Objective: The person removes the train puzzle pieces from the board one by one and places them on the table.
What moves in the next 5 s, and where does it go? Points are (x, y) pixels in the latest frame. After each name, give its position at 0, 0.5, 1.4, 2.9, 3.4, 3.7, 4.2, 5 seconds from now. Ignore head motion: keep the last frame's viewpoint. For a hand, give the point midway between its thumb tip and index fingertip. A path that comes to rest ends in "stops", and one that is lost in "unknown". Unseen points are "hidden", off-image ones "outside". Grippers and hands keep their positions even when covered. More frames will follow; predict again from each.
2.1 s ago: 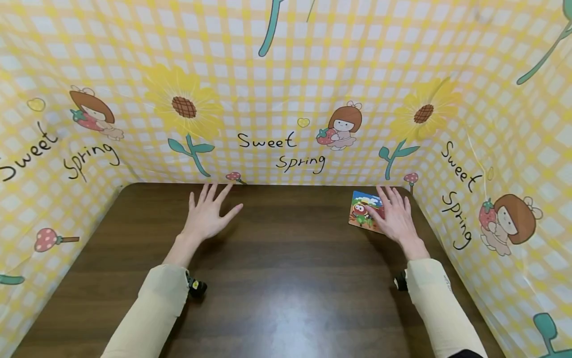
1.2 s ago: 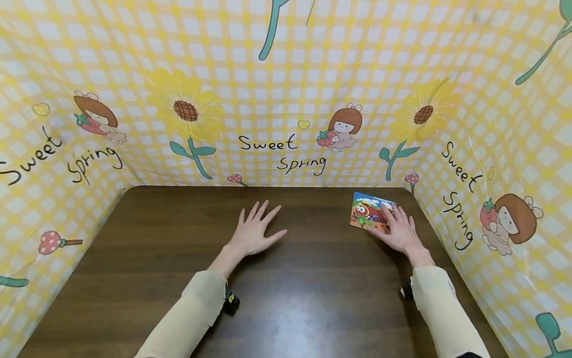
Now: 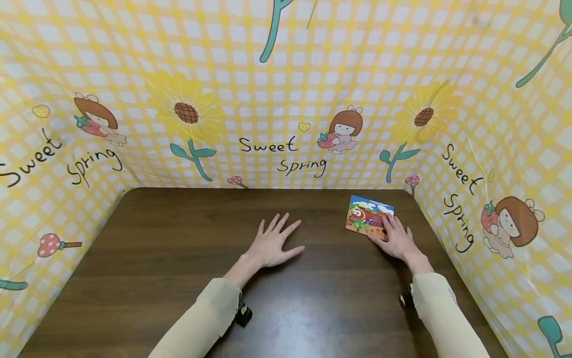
colorful train puzzle board: (370, 217) (356, 222) (335, 229) (314, 235) (305, 237) (299, 238) (289, 239) (276, 240)
red and white puzzle piece: (382, 209) (368, 213) (347, 219) (327, 224) (319, 225) (312, 226) (302, 228) (291, 228)
blue puzzle piece with white cloud: (370, 207) (356, 211) (335, 217) (314, 223) (305, 224) (299, 225) (289, 226) (276, 226)
blue, white and green puzzle piece: (358, 205) (344, 210) (322, 216) (301, 222) (293, 224) (286, 225) (276, 227) (263, 228)
right hand: (365, 223) (351, 227) (331, 234) (314, 240) (305, 242) (298, 243) unknown

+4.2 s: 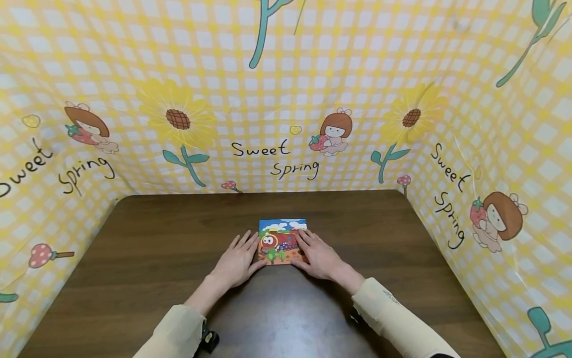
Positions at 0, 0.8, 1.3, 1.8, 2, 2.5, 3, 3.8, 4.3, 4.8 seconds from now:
colorful train puzzle board: (283, 242) (271, 243) (258, 243) (251, 245) stops
red and white puzzle piece: (297, 230) (285, 230) (273, 231) (265, 232) stops
blue puzzle piece with white cloud: (283, 229) (271, 229) (258, 230) (251, 231) stops
blue, white and green puzzle piece: (270, 230) (258, 231) (245, 232) (238, 233) stops
left hand: (255, 248) (243, 250) (233, 247) stops

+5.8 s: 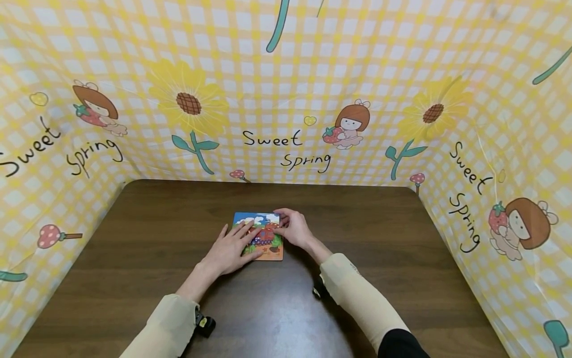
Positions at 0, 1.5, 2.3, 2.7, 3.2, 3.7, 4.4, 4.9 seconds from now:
red and white puzzle piece: (273, 221) (307, 224) (328, 222) (330, 222) stops
right hand: (264, 220) (298, 223) (318, 219) (321, 220) (322, 220) (322, 221) (322, 214) (306, 208)

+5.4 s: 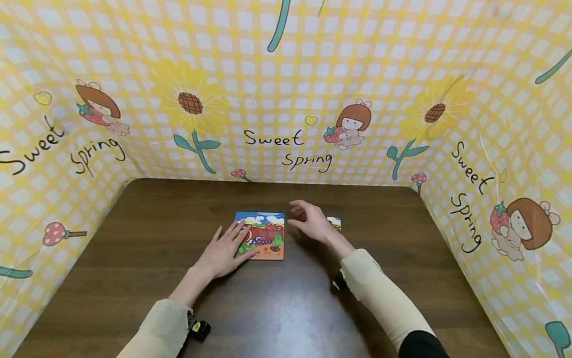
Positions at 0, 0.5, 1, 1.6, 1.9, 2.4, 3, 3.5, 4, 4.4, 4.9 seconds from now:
right hand: (280, 211) (262, 217) (258, 219) (255, 221) (255, 221) (252, 220) (253, 218) stops

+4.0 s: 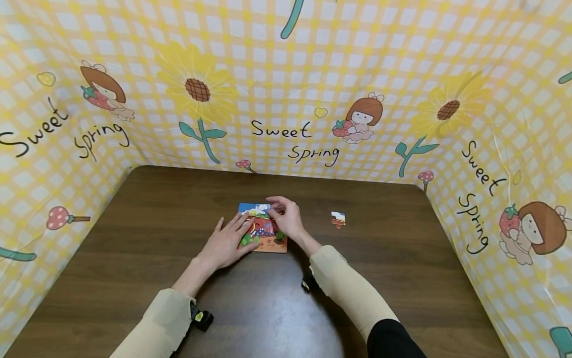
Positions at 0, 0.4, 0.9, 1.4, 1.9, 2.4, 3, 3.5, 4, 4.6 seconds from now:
blue puzzle piece with white cloud: (263, 211) (262, 212) (262, 212) (264, 211) (265, 212) (263, 213) (266, 211) (272, 209) (293, 211) (314, 210)
right hand: (258, 205) (258, 207) (258, 207) (257, 211) (257, 211) (255, 213) (257, 211) (264, 209) (286, 212) (305, 212)

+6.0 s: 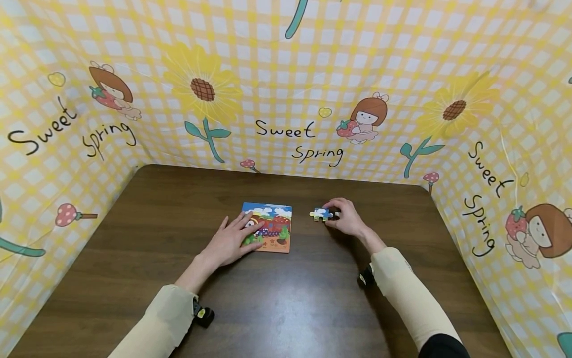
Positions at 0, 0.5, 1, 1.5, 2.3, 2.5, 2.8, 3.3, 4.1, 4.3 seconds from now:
right hand: (315, 215) (315, 216) (316, 210) (316, 203) (276, 204) (267, 207) (255, 210) (248, 210) stops

